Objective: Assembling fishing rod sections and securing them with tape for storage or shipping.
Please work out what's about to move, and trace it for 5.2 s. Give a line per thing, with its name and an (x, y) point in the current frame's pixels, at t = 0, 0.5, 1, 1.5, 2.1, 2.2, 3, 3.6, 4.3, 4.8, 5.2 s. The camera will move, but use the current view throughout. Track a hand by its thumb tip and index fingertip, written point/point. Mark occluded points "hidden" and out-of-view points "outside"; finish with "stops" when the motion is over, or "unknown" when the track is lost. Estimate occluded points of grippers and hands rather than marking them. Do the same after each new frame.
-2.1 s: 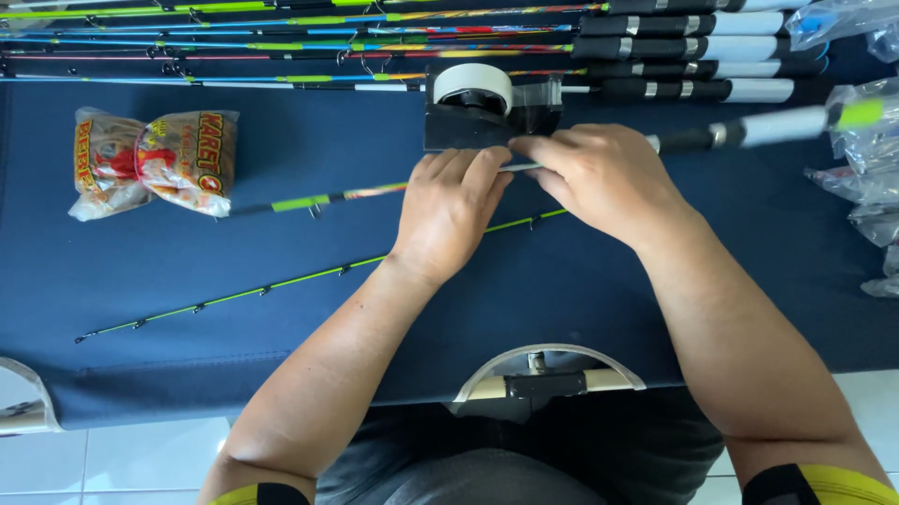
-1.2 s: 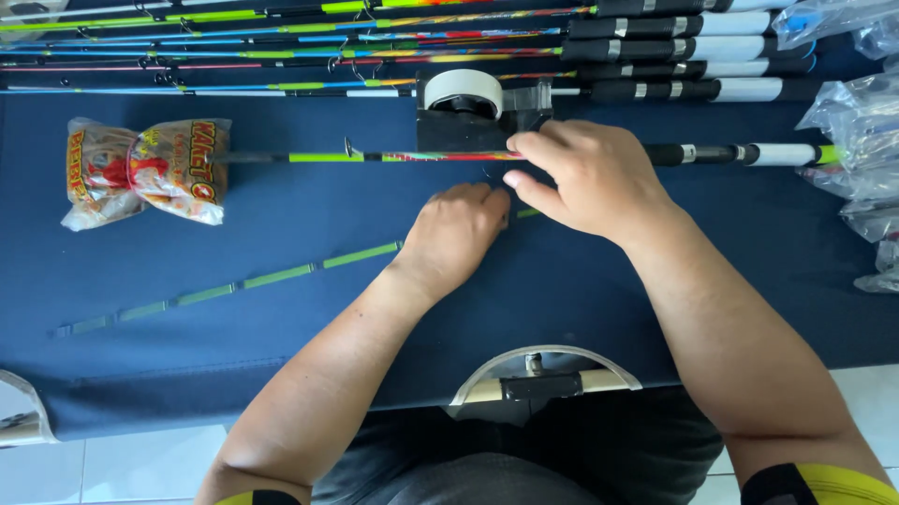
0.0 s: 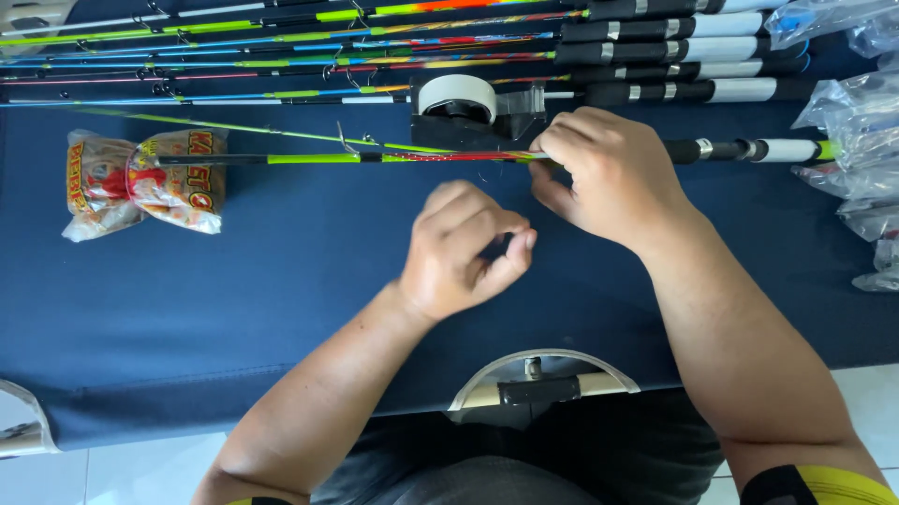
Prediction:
multicolored rod butt section with black and white handle: (499, 156) (506, 217) (612, 129) (656, 121) (660, 133) (646, 157) (736, 108) (748, 110) (766, 104) stops
thin neon green rod tip section: (267, 132) (231, 137) (254, 205) (257, 206) (259, 190) (255, 168) (233, 202) (214, 189) (206, 179) (207, 189) (207, 190)
left hand: (536, 238)/(529, 232) (467, 181)/(500, 183) (418, 163)/(448, 163) (407, 163)/(433, 161) (417, 170)/(444, 174) (413, 168)/(442, 171) (421, 164)/(418, 151) (396, 161)/(399, 147) (385, 158)/(389, 143) (390, 162)/(392, 152) (393, 161)/(396, 155)
right hand: (539, 156)/(553, 166) (528, 196)/(538, 220) (544, 152)/(627, 151) (560, 150)/(589, 125) (482, 174)/(473, 167) (479, 200)/(476, 192) (545, 141)/(593, 155) (527, 159)/(543, 156) (546, 152)/(581, 152) (554, 148)/(589, 151) (554, 148)/(586, 149)

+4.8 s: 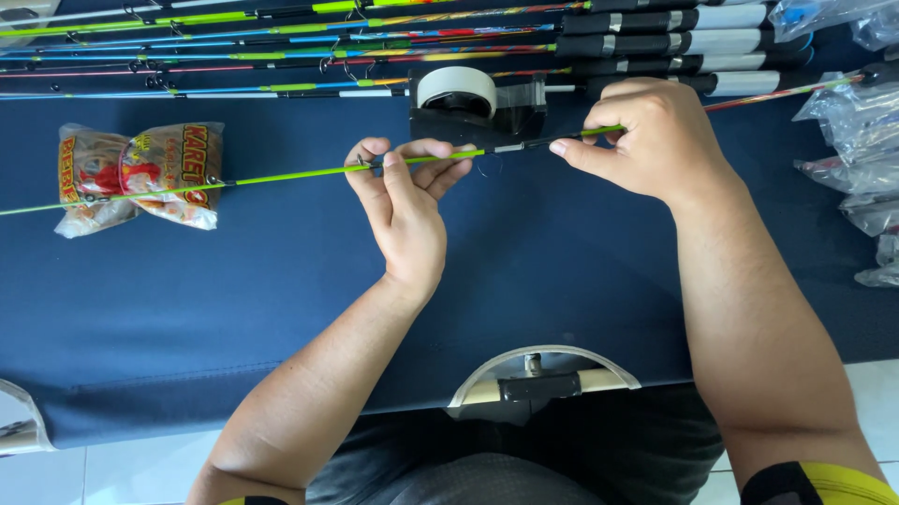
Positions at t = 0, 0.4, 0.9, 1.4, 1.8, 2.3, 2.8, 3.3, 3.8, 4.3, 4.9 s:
multicolored rod butt section with black and white handle: (780, 94) (778, 94) (779, 95) (776, 96) (779, 90) (771, 98) (765, 107) (706, 94) (583, 160) (492, 125) (387, 131)
thin neon green rod tip section: (204, 187) (203, 188) (204, 183) (210, 206) (209, 207) (205, 214) (210, 210) (164, 175) (82, 258) (39, 155) hidden
left hand: (390, 159)/(392, 148) (393, 158)/(396, 151) (399, 153)/(402, 145) (428, 160)/(454, 151) (428, 157)/(455, 148) (429, 166)/(453, 160) (434, 164)/(456, 164) (358, 136)/(387, 120) (475, 182)/(481, 155) (355, 130)/(386, 121) (381, 135)/(409, 129)
right hand: (556, 143)/(591, 146) (556, 144)/(588, 144) (554, 146)/(585, 145) (550, 142)/(554, 131) (545, 135)/(551, 134) (528, 148)/(541, 152) (517, 153)/(530, 157) (613, 107)/(608, 109) (498, 158)/(485, 127) (594, 133)/(596, 87) (519, 223)/(501, 152)

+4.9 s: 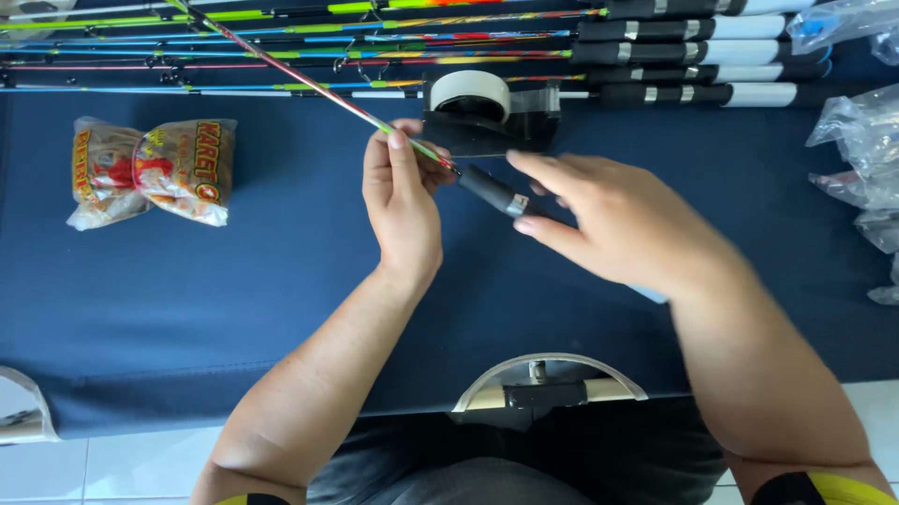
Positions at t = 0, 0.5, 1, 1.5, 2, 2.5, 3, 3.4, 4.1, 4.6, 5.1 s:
multicolored rod butt section with black and white handle: (398, 133) (359, 125) (365, 127) (364, 128) (364, 128) (401, 147) (476, 188) (475, 198) (567, 284) (586, 319) (589, 320)
thin neon green rod tip section: hidden hidden hidden hidden hidden hidden hidden hidden (335, 24) (395, 33) (401, 37)
left hand: (392, 137)/(420, 131) (360, 135)/(384, 116) (361, 135)/(388, 118) (361, 137)/(388, 119) (361, 137)/(386, 120) (395, 152)/(425, 145) (475, 192)/(502, 198) (473, 197)/(502, 213) (566, 280)/(589, 293) (601, 337)/(622, 352) (602, 339)/(620, 349)
right hand: (527, 227)/(511, 156) (508, 294)/(465, 219) (506, 305)/(454, 200) (510, 299)/(457, 202) (509, 297)/(454, 204) (493, 251)/(462, 192) (560, 150)/(491, 143) (548, 175)/(467, 157) (498, 182)/(465, 160) (493, 182)/(476, 149) (495, 174)/(484, 166)

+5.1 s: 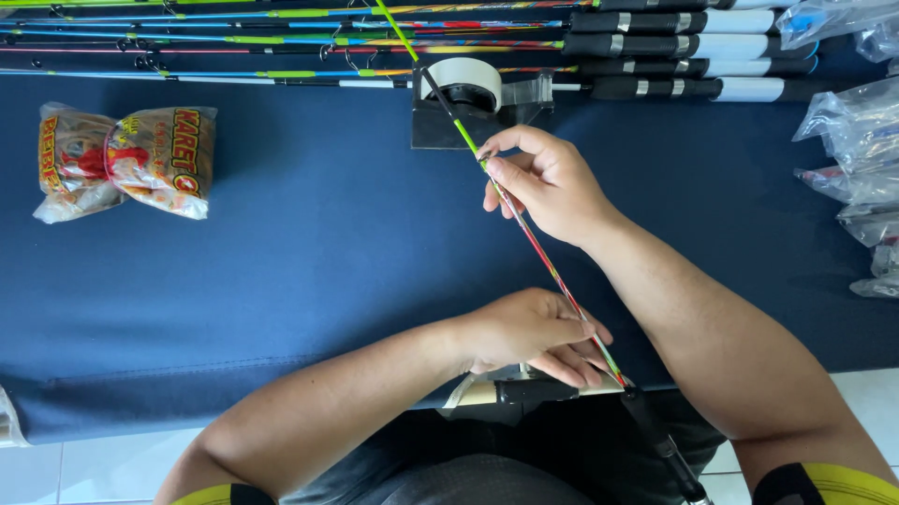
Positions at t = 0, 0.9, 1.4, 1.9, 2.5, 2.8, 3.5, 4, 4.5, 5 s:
multicolored rod butt section with black and white handle: (582, 314) (582, 313) (582, 322) (574, 360) (581, 384) (583, 387) (591, 362) (583, 349) (532, 326) (526, 306)
thin neon green rod tip section: (393, 25) (399, 31) (377, 40) (354, 52) (334, 57) (325, 58) (295, 57) (323, 53) (288, 50) (284, 49)
left hand: (594, 333)/(612, 343) (503, 201)/(499, 200) (438, 128)/(443, 134) (401, 111)/(405, 120) (349, 87)/(325, 59) (334, 81)/(345, 62) (309, 82)/(322, 70) (360, 107)/(342, 88) (327, 105)/(337, 89) (300, 118)/(353, 102)
right hand: (488, 167)/(477, 159) (494, 165)/(493, 157) (486, 187)/(482, 184) (485, 234)/(480, 230) (478, 261)/(463, 262) (481, 262)/(457, 272) (475, 255)/(469, 268) (471, 230)/(467, 222) (506, 302)/(517, 308) (490, 276)/(512, 306)

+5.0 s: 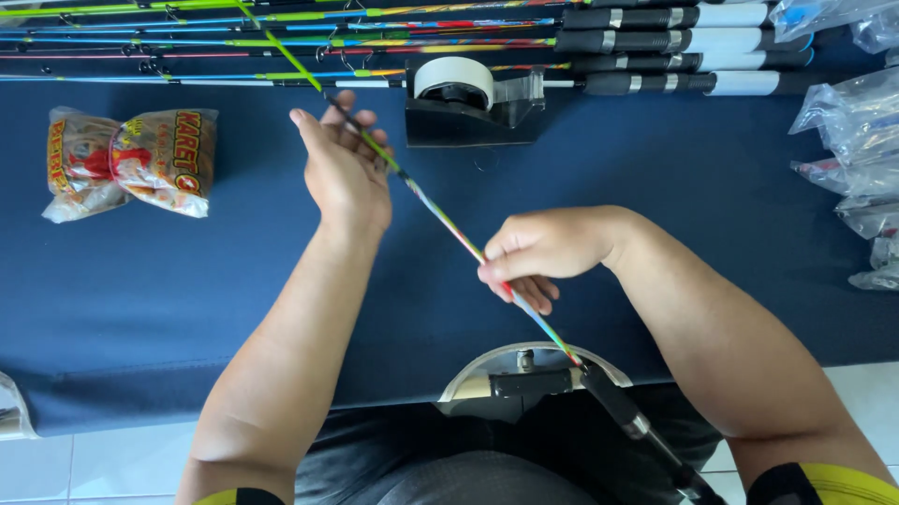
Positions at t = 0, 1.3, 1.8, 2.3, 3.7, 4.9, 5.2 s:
multicolored rod butt section with black and white handle: (523, 303) (433, 219) (418, 187) (415, 174) (426, 86) (466, 81) (469, 81)
thin neon green rod tip section: (277, 43) hidden hidden hidden (35, 67) (50, 98) (49, 87)
left hand: (294, 114)/(348, 98) (319, 100)/(335, 79) (333, 92)/(332, 70) (340, 93)/(310, 63) (328, 83)/(343, 68) (346, 86)/(358, 82) (346, 86)/(356, 81)
right hand: (486, 273)/(508, 303) (481, 274)/(457, 292) (480, 226)/(429, 248) (474, 249)/(426, 223) (571, 99)/(531, 76) (604, 61)/(584, 89) (612, 55)/(576, 93)

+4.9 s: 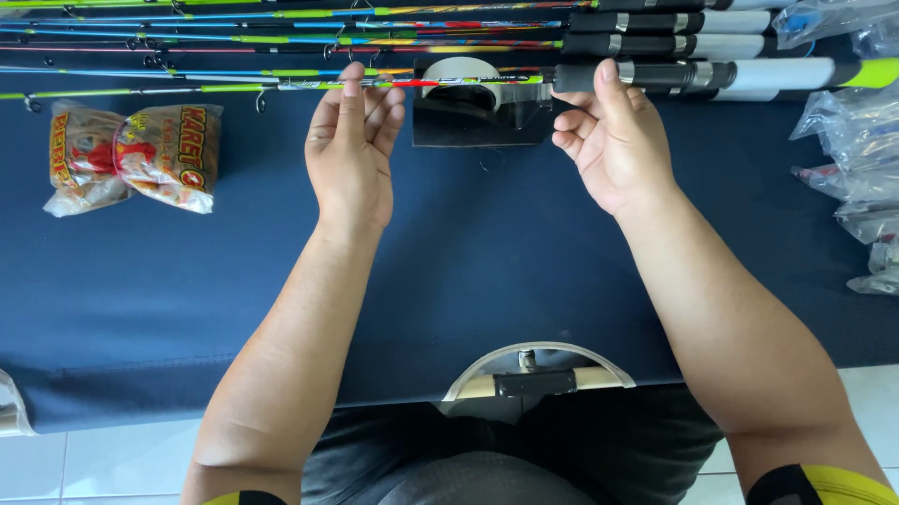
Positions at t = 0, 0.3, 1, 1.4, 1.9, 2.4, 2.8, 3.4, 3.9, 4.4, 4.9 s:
multicolored rod butt section with black and white handle: (471, 81) (474, 82) (468, 86) (497, 93) (496, 98) (493, 101) (492, 94) (496, 93) (485, 101) (472, 120) (482, 106)
thin neon green rod tip section: (56, 94) (56, 83) (54, 93) (61, 122) (69, 139) (68, 133) (68, 144) (69, 142) (61, 141) (54, 198) (60, 176)
left hand: (350, 85)/(363, 82) (351, 85)/(360, 81) (329, 84)/(359, 77) (350, 100)/(377, 83) (368, 96)/(381, 75) (369, 98)/(378, 69) (362, 90)/(384, 74) (364, 98)/(389, 77) (424, 113)/(403, 89) (460, 130)/(453, 116) (436, 117)/(433, 106)
right hand: (608, 63)/(587, 91) (617, 57)/(580, 95) (608, 74)/(600, 37) (599, 72)/(591, 44) (597, 100)/(592, 48) (595, 77)/(601, 55) (601, 89)/(595, 62) (606, 78)/(594, 70) (597, 96)/(587, 76) (587, 103)/(575, 84) (595, 82)/(578, 77)

